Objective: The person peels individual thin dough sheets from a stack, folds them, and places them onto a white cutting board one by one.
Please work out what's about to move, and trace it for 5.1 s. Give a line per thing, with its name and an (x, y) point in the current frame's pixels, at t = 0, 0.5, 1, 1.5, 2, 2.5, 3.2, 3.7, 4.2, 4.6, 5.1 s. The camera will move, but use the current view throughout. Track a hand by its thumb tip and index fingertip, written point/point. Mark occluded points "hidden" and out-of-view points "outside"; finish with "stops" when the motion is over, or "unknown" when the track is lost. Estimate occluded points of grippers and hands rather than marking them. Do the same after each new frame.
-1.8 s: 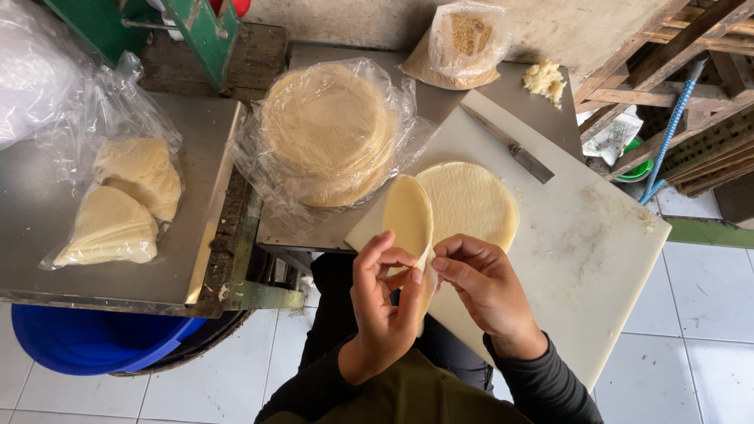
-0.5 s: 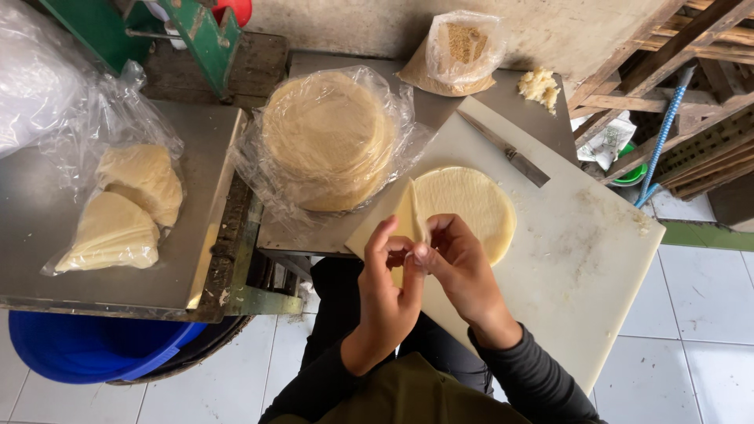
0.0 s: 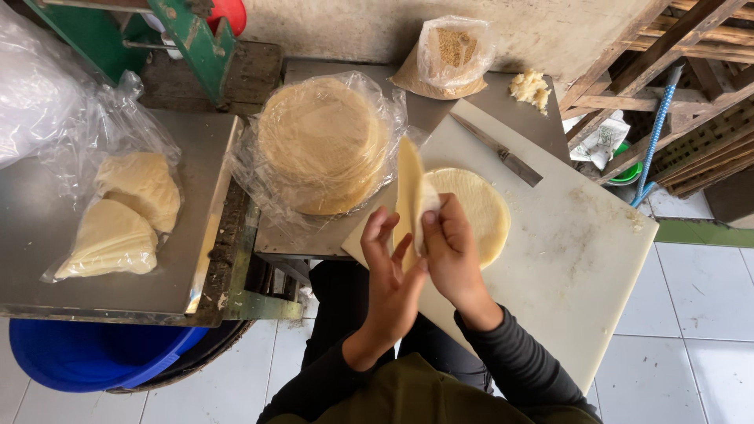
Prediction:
small stack of thin round dough sheets: (408, 200) (389, 210) (401, 227) (394, 232) (395, 231) (398, 233) (381, 238) (263, 232) (279, 228) (300, 224) (369, 211)
thin round dough sheet: hidden hidden (430, 210) (414, 215) (405, 218) (414, 217) (461, 207) (526, 113) (446, 208) (446, 213) (449, 205)
left hand: (418, 259)/(379, 211) (384, 234)/(400, 211) (390, 240)/(399, 213) (384, 248)/(390, 219) (387, 250)/(393, 219) (387, 246)/(392, 219) (322, 228)/(344, 217) (229, 244)/(240, 218) (242, 240)/(252, 216) (262, 237)/(271, 215) (334, 218)/(351, 196)
right hand: (426, 216)/(418, 214) (398, 226)/(402, 227) (455, 184)/(456, 191) (441, 205)/(437, 209) (419, 209)/(411, 214) (430, 202)/(420, 220) (496, 155)/(490, 172) (523, 134)/(521, 139) (424, 245)/(426, 236) (419, 250)/(420, 240) (419, 270)/(428, 233)

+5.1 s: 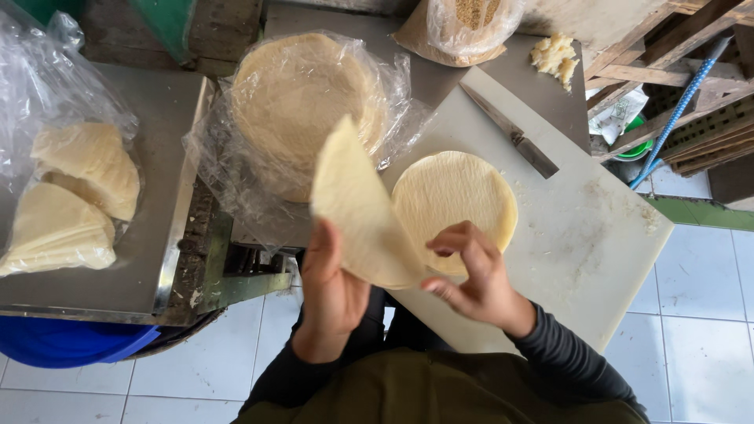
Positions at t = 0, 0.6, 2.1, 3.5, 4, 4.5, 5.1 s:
small stack of thin round dough sheets: (363, 214) (417, 198) (363, 227) (286, 221) (382, 201) (413, 201) (393, 218)
thin round dough sheet: hidden hidden (480, 166) (452, 209) (459, 210) stops
left hand: (322, 224)/(342, 195) (410, 238)/(406, 198) (271, 224)/(307, 193) (227, 241)/(249, 196) (337, 206)/(375, 179) (347, 221)/(395, 184) (385, 249)/(371, 193)
right hand: (419, 286)/(430, 242) (416, 257)/(431, 239) (539, 114)/(529, 131) (428, 254)/(428, 240) (439, 261)/(451, 230) (407, 271)/(412, 252) (415, 249)/(414, 248)

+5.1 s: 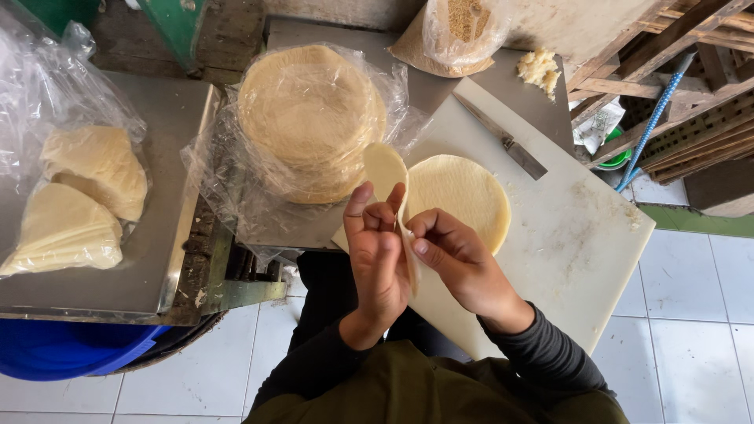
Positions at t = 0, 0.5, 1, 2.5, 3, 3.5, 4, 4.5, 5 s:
small stack of thin round dough sheets: (395, 212) (395, 231) (384, 230) (419, 246) (428, 238) (371, 220) (170, 242) (244, 228) (314, 219)
thin round dough sheet: hidden hidden hidden (439, 230) (450, 198) (464, 176) (550, 80) (448, 206) (458, 205)
left hand: (388, 240)/(373, 188) (390, 242)/(374, 205) (383, 242)/(364, 202) (414, 248)/(428, 204) (404, 230)/(430, 205) (288, 222)/(332, 202) (102, 290)/(126, 235) (178, 257)/(205, 206) (268, 235)/(296, 197)
right hand: (416, 243)/(415, 241) (410, 236)/(407, 233) (402, 237)/(392, 224) (437, 217)/(435, 229) (473, 163)/(465, 181) (515, 120)/(509, 139) (533, 115)/(527, 120) (426, 242)/(421, 233) (420, 252)/(420, 230)

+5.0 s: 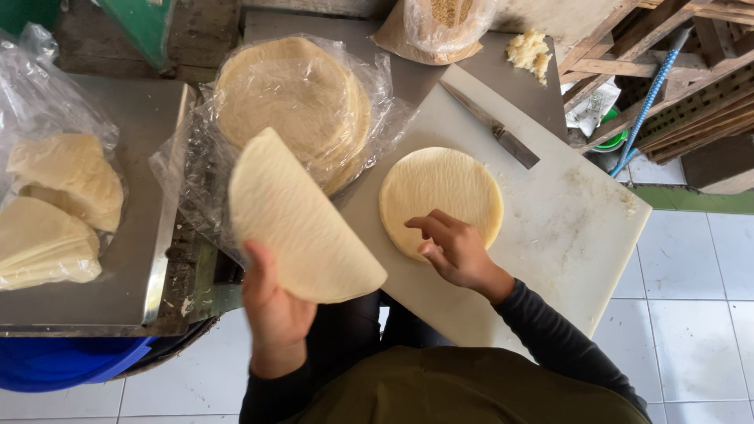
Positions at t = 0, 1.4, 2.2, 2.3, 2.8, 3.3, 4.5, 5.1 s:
small stack of thin round dough sheets: (299, 224) (406, 234) (407, 241) (410, 245) (397, 218) (409, 220) (412, 220) (409, 230)
left hand: (252, 244)/(280, 202) (397, 245)/(376, 210) (395, 255)/(369, 215) (384, 252)/(362, 207) (376, 205)/(370, 177) (393, 230)/(379, 190) (427, 225)/(392, 179) (373, 190)/(353, 164)
right hand: (412, 251)/(410, 228) (432, 231)/(429, 227) (418, 241)/(416, 229) (420, 234)/(421, 227) (427, 238)/(429, 232) (432, 222)/(431, 205) (435, 203)/(433, 199) (431, 183)/(429, 184)

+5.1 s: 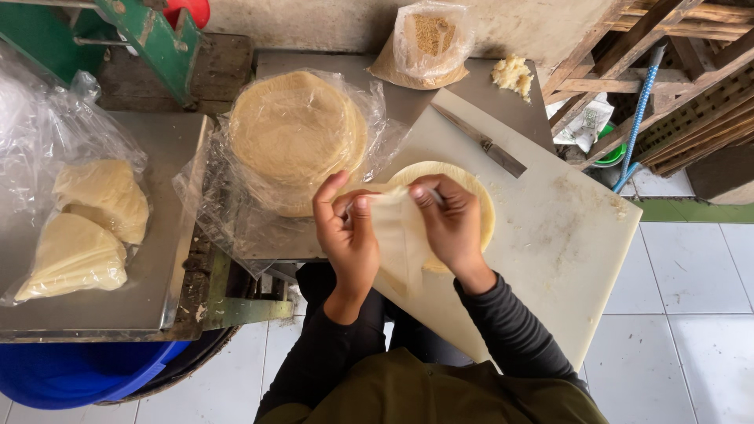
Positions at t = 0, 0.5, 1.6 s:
small stack of thin round dough sheets: (397, 233) (425, 238) (422, 243)
left hand: (362, 197)/(344, 175) (412, 206)/(377, 162) (406, 201)/(380, 163)
right hand: (415, 190)/(414, 192) (422, 200)/(418, 193) (417, 205)/(419, 201)

